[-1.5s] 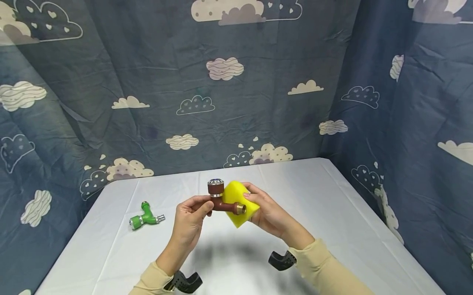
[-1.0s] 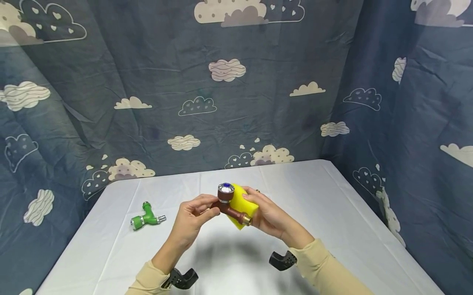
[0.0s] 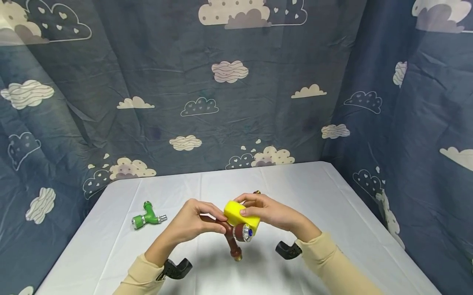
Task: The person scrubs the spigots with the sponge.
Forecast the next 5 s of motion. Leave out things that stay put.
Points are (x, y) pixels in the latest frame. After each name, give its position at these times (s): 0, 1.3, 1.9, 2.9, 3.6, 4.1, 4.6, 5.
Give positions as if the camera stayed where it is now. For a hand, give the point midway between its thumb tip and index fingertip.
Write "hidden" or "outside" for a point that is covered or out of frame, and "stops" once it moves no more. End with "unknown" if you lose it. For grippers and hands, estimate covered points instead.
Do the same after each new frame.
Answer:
yellow sponge: (241, 215) (249, 186) (249, 198) (241, 208) (246, 189) (254, 187) (239, 194) (243, 189)
brown spigot: (233, 235) (232, 204) (235, 221) (228, 230) (230, 207) (229, 206) (234, 214) (233, 211)
left hand: (234, 225) (227, 200) (231, 212) (233, 214) (225, 200) (223, 200) (229, 202) (230, 205)
right hand: (243, 209) (256, 190) (255, 192) (244, 215) (254, 198) (260, 189) (245, 202) (247, 197)

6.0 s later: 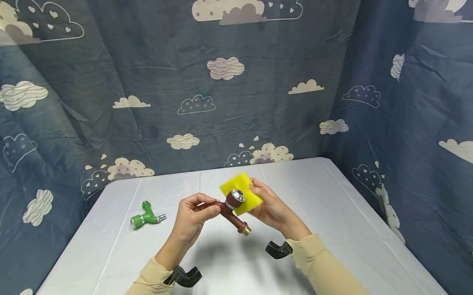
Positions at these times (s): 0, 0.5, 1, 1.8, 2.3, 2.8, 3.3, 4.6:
yellow sponge: (242, 192) (241, 199) (240, 205) (256, 210) (273, 212) (282, 211) (282, 214) (286, 212)
brown spigot: (228, 211) (227, 200) (227, 195) (202, 178) (196, 184) (197, 189) stops
left hand: (225, 203) (224, 195) (221, 192) (201, 175) (197, 180) (198, 185) (195, 186) (200, 183)
right hand: (249, 184) (246, 187) (248, 192) (262, 197) (280, 199) (290, 199) (289, 202) (294, 201)

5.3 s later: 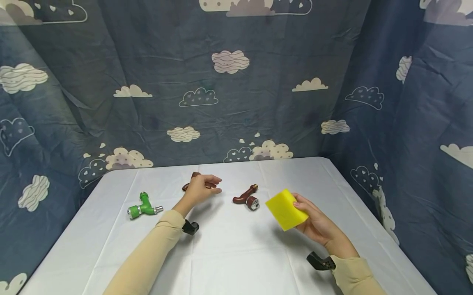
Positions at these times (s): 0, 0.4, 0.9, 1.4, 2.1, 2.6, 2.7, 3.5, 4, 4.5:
yellow sponge: (286, 210) (287, 211) (287, 212) (288, 213) (289, 211) (281, 200) (276, 198) (252, 181) (250, 182) (258, 178)
brown spigot: (247, 197) (247, 197) (247, 197) (256, 197) (257, 194) (250, 182) (251, 183) (260, 193) (252, 178) (260, 169)
left hand: (228, 185) (238, 194) (245, 199) (248, 202) (249, 195) (239, 185) (239, 184) (242, 186) (236, 181) (232, 172)
right hand: (295, 200) (296, 201) (296, 202) (297, 203) (297, 201) (285, 194) (282, 191) (255, 187) (255, 190) (265, 185)

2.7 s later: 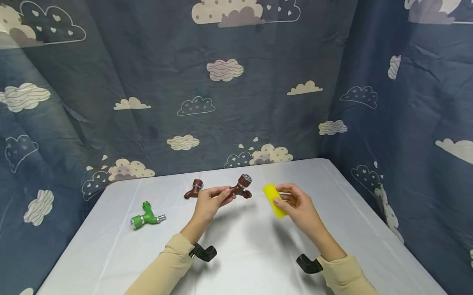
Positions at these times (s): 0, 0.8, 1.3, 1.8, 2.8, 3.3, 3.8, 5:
yellow sponge: (276, 201) (250, 185) (249, 186) (257, 181) (254, 180) (247, 182) (242, 184) (252, 179)
brown spigot: (241, 188) (238, 196) (235, 181) (234, 174) (237, 172) (231, 172) (223, 178) (226, 193)
left hand: (238, 189) (241, 191) (235, 185) (230, 177) (237, 182) (239, 186) (233, 186) (230, 192)
right hand: (281, 194) (254, 191) (254, 194) (263, 188) (259, 181) (252, 188) (249, 192) (261, 172)

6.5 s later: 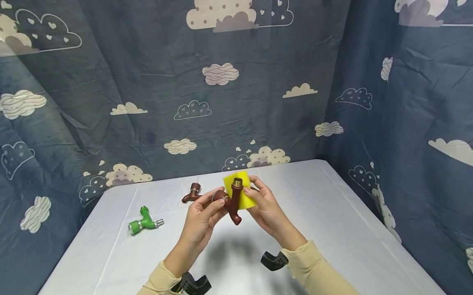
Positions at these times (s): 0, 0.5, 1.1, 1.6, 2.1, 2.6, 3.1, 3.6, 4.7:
yellow sponge: (242, 189) (246, 196) (247, 205) (248, 200) (248, 195) (247, 197) (234, 205) (237, 202) (251, 193)
brown spigot: (232, 202) (234, 201) (229, 192) (223, 183) (223, 184) (223, 187) (219, 198) (220, 204) (226, 208)
left hand: (231, 193) (231, 196) (227, 192) (220, 188) (220, 191) (217, 190) (220, 190) stops
right hand: (248, 185) (248, 189) (251, 197) (254, 193) (252, 196) (249, 202) (240, 212) (242, 209) (259, 185)

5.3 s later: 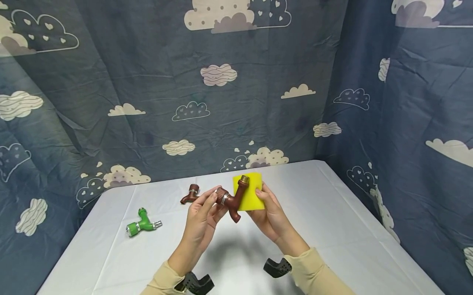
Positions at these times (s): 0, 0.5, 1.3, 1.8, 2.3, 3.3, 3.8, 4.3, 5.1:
yellow sponge: (251, 192) (248, 195) (237, 204) (234, 208) (237, 204) (239, 200) (238, 201) (237, 203) (238, 206)
brown spigot: (232, 201) (232, 195) (223, 191) (221, 194) (225, 191) (224, 215) (223, 216) (223, 219) (218, 219)
left hand: (226, 190) (222, 185) (218, 183) (223, 188) (226, 192) (234, 203) (233, 206) (232, 214) (229, 216)
right hand: (257, 183) (255, 187) (242, 210) (239, 214) (243, 210) (245, 207) (244, 208) (242, 211) (243, 213)

